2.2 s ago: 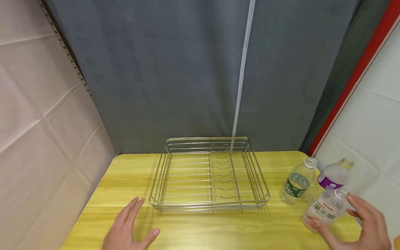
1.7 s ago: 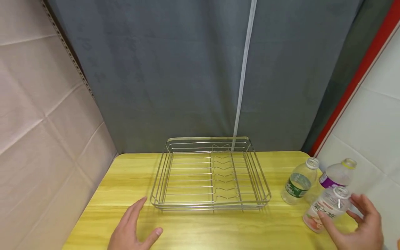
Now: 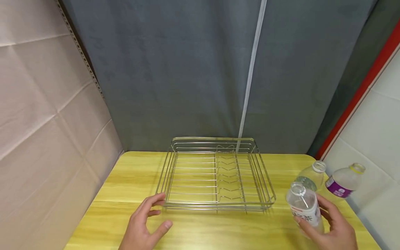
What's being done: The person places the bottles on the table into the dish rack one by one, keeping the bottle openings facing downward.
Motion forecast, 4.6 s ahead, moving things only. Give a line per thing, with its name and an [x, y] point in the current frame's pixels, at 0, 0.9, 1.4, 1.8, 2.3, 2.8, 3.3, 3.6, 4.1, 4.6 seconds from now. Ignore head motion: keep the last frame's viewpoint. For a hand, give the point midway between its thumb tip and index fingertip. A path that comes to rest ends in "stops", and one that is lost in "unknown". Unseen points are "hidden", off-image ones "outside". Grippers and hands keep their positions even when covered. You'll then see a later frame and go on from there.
pink and white label bottle: [305, 210] [266, 206] [245, 210] [232, 216] [227, 216] [221, 210] [215, 204] [214, 197] [215, 196] [217, 188]
left hand: [168, 209] [191, 207] [213, 212] [222, 220] [220, 221] [207, 216] [197, 213] [195, 209] [197, 211] [190, 207]
right hand: [305, 205] [264, 209] [243, 213] [229, 219] [224, 220] [235, 207] [237, 195] [235, 194] [230, 193] [228, 184]

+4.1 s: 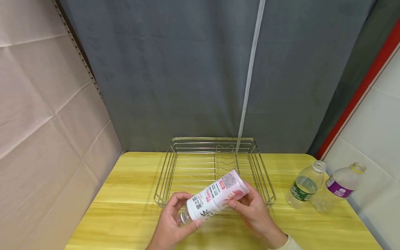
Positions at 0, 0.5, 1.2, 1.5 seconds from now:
pink and white label bottle: [214, 197] [216, 189] [204, 159] [193, 153]
left hand: [196, 212] [189, 208] [162, 195] [157, 193]
right hand: [229, 193] [227, 185] [212, 152] [198, 145]

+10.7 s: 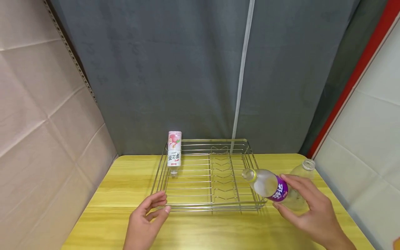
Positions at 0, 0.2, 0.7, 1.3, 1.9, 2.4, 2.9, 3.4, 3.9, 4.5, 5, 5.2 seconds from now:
purple label clear bottle: [277, 188] [266, 191] [240, 204] [232, 212] [229, 209] [222, 202] [219, 199] [225, 199] [225, 191] [217, 169] [207, 152] [204, 148]
left hand: [167, 200] [177, 203] [199, 209] [215, 215] [212, 213] [200, 209] [193, 209] [199, 212] [190, 208] [162, 193] [151, 192] [152, 193]
right hand: [280, 194] [269, 195] [246, 207] [231, 216] [234, 213] [247, 196] [247, 190] [244, 188] [240, 179] [227, 155] [213, 139] [208, 134]

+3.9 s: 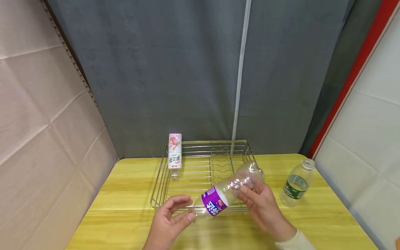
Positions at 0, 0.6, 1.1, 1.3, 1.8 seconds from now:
purple label clear bottle: [226, 192] [217, 170] [207, 154] [204, 149] [194, 147]
left hand: [191, 209] [163, 195] [152, 194] [153, 195] [154, 197]
right hand: [240, 180] [227, 156] [213, 140] [207, 136] [195, 132]

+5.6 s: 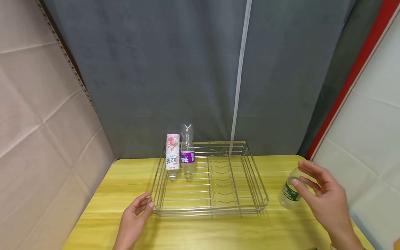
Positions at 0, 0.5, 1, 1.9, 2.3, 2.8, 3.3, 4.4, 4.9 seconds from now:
green label clear bottle: [295, 186] [295, 186] [295, 186] [297, 185] [298, 184] [282, 191] [252, 198] [215, 212] [207, 203]
left hand: [151, 199] [150, 199] [150, 200] [150, 199] [149, 198] [146, 196] [165, 202] [198, 213] [183, 208]
right hand: [300, 172] [321, 180] [308, 183] [300, 184] [300, 183] [281, 190] [250, 199] [215, 214] [229, 198]

